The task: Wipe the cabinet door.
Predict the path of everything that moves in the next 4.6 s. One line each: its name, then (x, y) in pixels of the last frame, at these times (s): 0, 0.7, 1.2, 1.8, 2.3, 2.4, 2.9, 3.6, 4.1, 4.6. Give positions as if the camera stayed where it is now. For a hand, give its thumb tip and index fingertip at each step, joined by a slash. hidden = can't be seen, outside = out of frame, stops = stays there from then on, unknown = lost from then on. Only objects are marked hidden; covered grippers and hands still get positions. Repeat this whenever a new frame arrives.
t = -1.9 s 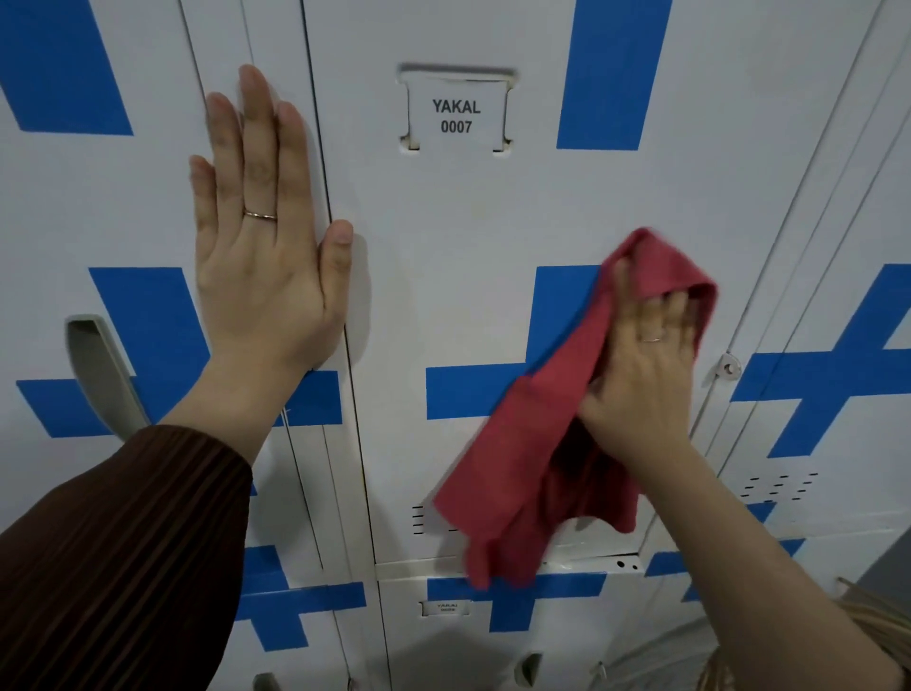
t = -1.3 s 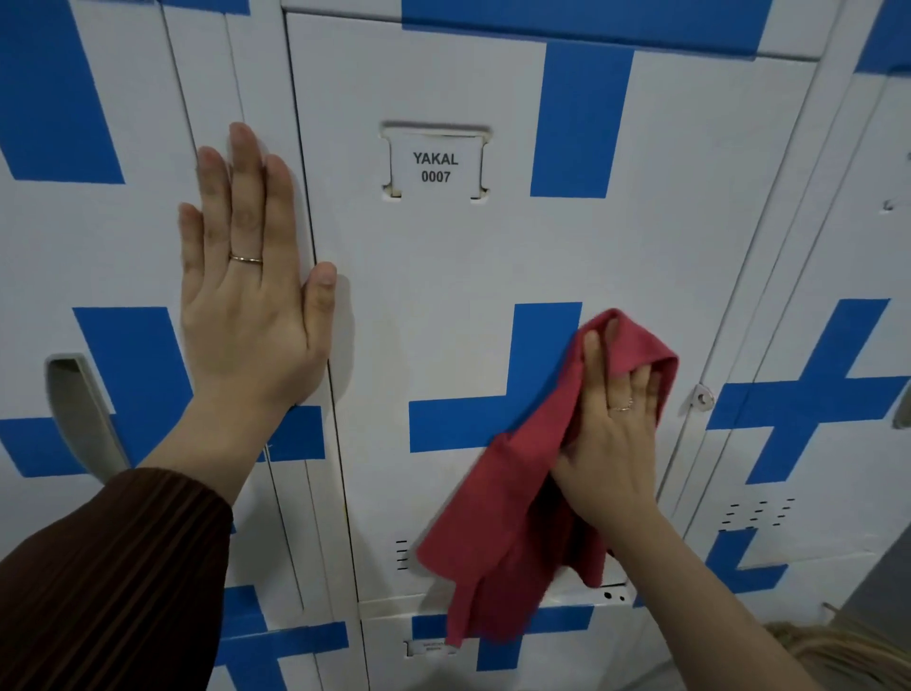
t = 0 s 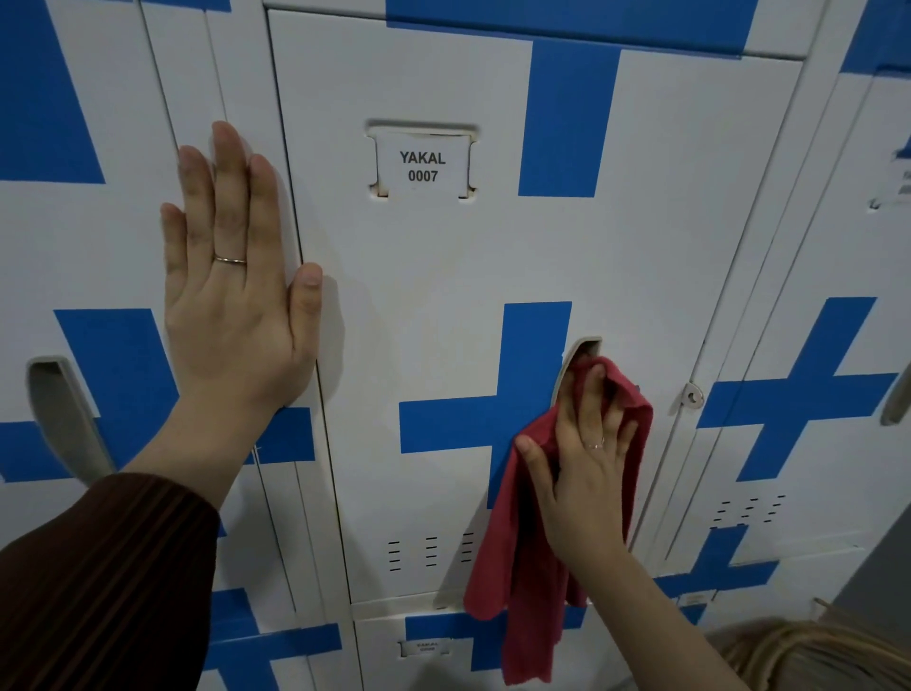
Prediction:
red cleaning rag: (538, 527) (547, 562) (544, 565) (545, 567) (535, 516) (529, 545) (547, 525) (478, 586) (484, 613) (489, 635)
right hand: (522, 429)/(568, 365) (548, 450)/(560, 434) (544, 450)/(562, 444) (544, 449)/(558, 446) (553, 380)/(561, 394) (550, 427)/(558, 431) (545, 399)/(557, 407) (418, 553)/(454, 493) unknown

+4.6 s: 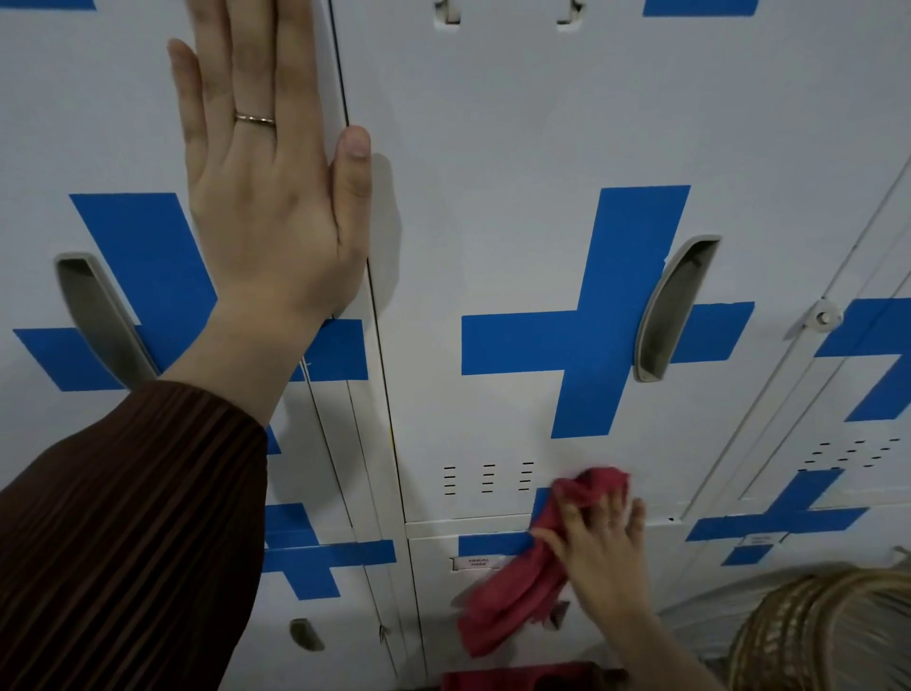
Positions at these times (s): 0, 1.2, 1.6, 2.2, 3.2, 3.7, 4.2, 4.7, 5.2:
red cleaning rag: (541, 560) (636, 447) (661, 353) (637, 268) (639, 411) (650, 400) (644, 409) (642, 412) (657, 383)
left hand: (329, 108)/(249, 11) (329, 130)/(264, 7) (337, 112)/outside (358, 106)/outside (379, 117)/outside (374, 127)/outside stops
right hand: (533, 521)/(553, 523) (616, 337)/(720, 277) (649, 178)/(776, 105) outside (645, 263)/(774, 193) (654, 255)/(784, 190) (649, 276)/(771, 216) (650, 279)/(775, 217) (728, 215)/(839, 153)

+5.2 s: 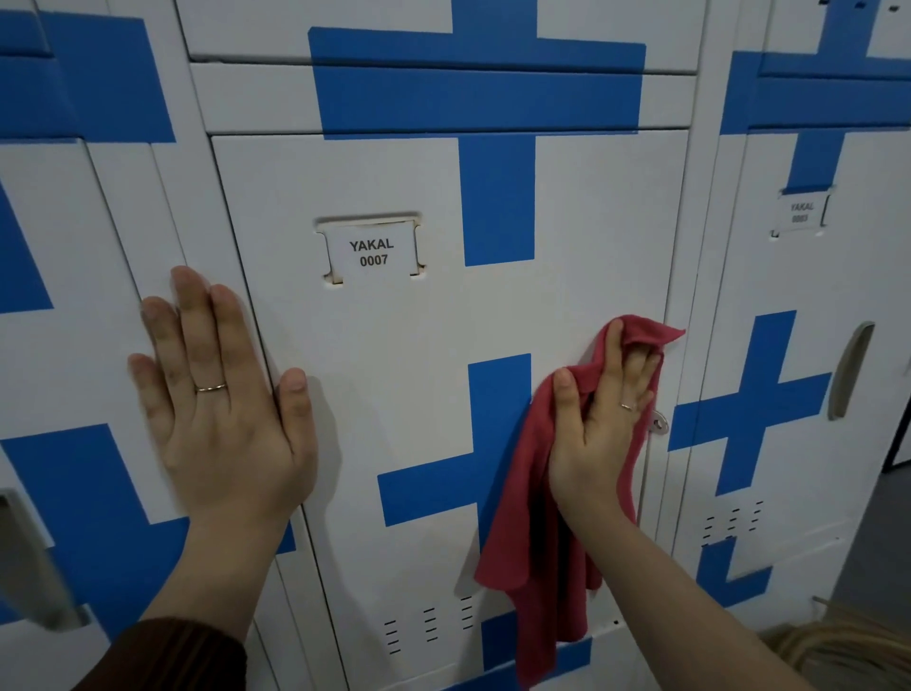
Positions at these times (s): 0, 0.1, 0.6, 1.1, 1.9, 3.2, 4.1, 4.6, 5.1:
red cleaning rag: (548, 506) (547, 526) (554, 580) (554, 613) (616, 658) (651, 445) (660, 429) (654, 453) (655, 449)
left hand: (284, 352)/(202, 275) (286, 352)/(204, 275) (284, 354)/(202, 277) (276, 353)/(195, 282) (605, 575)/(596, 565) (547, 413)/(553, 438) (583, 427)/(571, 427) (574, 428)/(561, 431) (575, 398)/(559, 406)
right hand: (564, 368)/(622, 320) (551, 390)/(600, 341) (547, 471)/(552, 434) (530, 484)/(549, 498) (587, 509)/(571, 498) (726, 287)/(732, 286) (610, 374)/(690, 305) stops

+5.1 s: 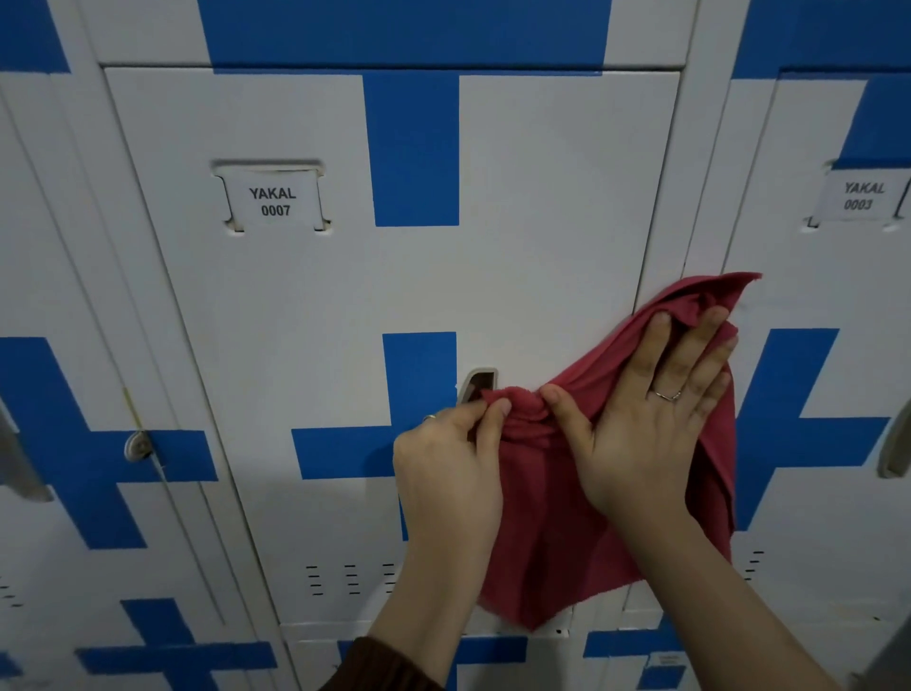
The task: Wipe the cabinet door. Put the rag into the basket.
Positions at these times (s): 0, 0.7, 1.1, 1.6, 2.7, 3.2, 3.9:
red cleaning rag: (587, 463) (592, 468) (593, 488) (593, 492) outside outside outside
left hand: (507, 389)/(498, 395) (507, 412)/(500, 429) (503, 487)/(489, 501) (499, 495)/(475, 498) (544, 608)/(537, 564) outside outside
right hand: (547, 368)/(671, 300) (545, 370)/(668, 299) (531, 408)/(643, 320) (530, 416)/(632, 330) (678, 671)/(723, 617) outside outside

